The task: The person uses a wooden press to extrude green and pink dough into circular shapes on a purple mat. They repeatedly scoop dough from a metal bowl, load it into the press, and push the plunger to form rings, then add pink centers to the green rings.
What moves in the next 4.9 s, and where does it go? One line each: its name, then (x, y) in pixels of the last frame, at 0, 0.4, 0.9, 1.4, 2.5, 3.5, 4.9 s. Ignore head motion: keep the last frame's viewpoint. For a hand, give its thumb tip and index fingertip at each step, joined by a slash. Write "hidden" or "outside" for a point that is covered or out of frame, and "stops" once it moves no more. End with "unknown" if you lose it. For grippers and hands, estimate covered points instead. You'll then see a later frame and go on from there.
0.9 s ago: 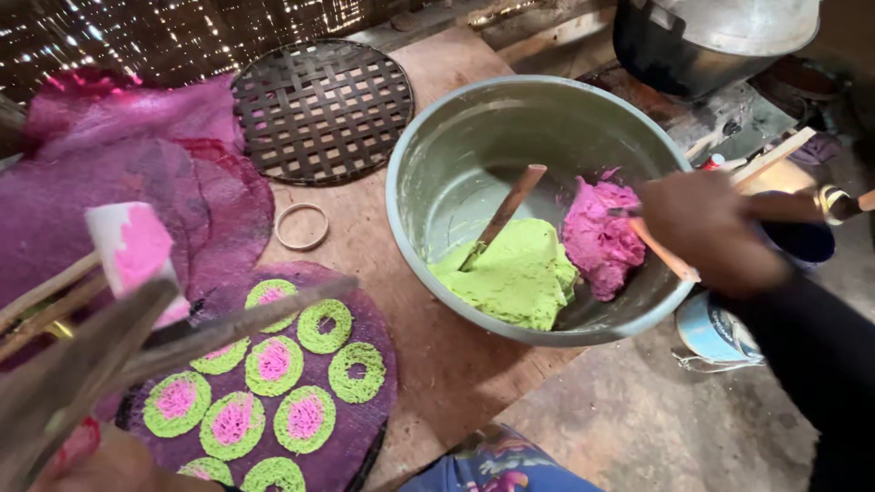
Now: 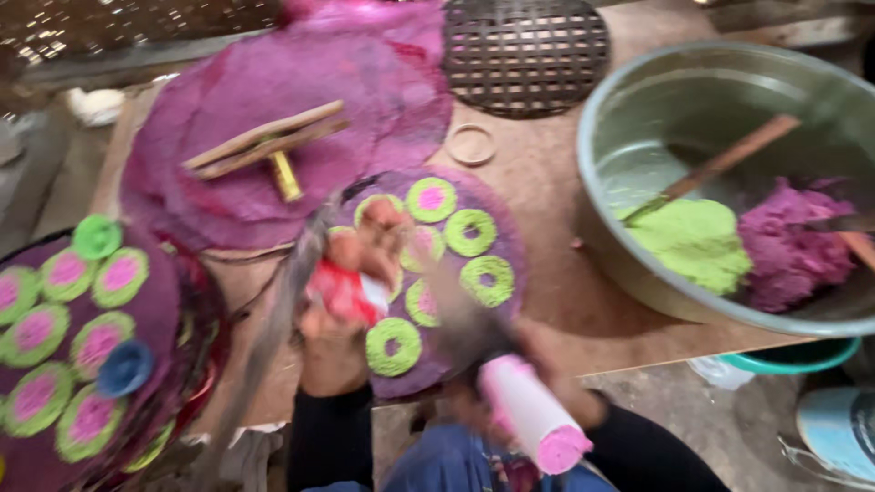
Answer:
wooden press body with red nozzle: (312, 284) (371, 342) (403, 395) (424, 257) (537, 164) (408, 308) (513, 320)
wooden plunger with white shaft: (489, 358) (517, 312) (439, 379) (469, 245) (561, 145) (441, 281) (542, 297)
left hand: (345, 285)/(357, 243) (411, 351)/(394, 316) (428, 402)/(421, 374) (336, 317)/(300, 297) (302, 326)/(285, 333) (230, 205)/(306, 197) (395, 207)/(409, 240)
right hand: (515, 335)/(470, 352) (519, 344)/(512, 285) (440, 431)/(451, 331) (510, 323)/(482, 287) (568, 198)/(542, 194) (550, 322)/(528, 345) (620, 315)/(623, 349)

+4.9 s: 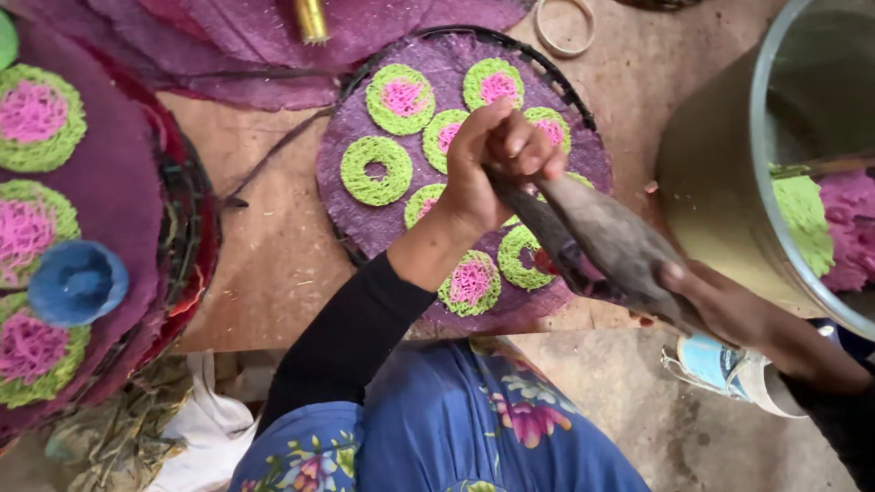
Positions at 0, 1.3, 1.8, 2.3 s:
wooden press body with red nozzle: (574, 260) (413, 154) (391, 156) (503, 45)
wooden plunger with white shaft: (618, 243) (442, 114) (407, 118) (560, 12)
left hand: (502, 95)/(505, 147) outside/(250, 43) (200, 31)/(242, 72) outside
right hand: (667, 269)/(641, 294) (508, 122)/(497, 154) (472, 115)/(498, 167) (577, 60)/(538, 67)

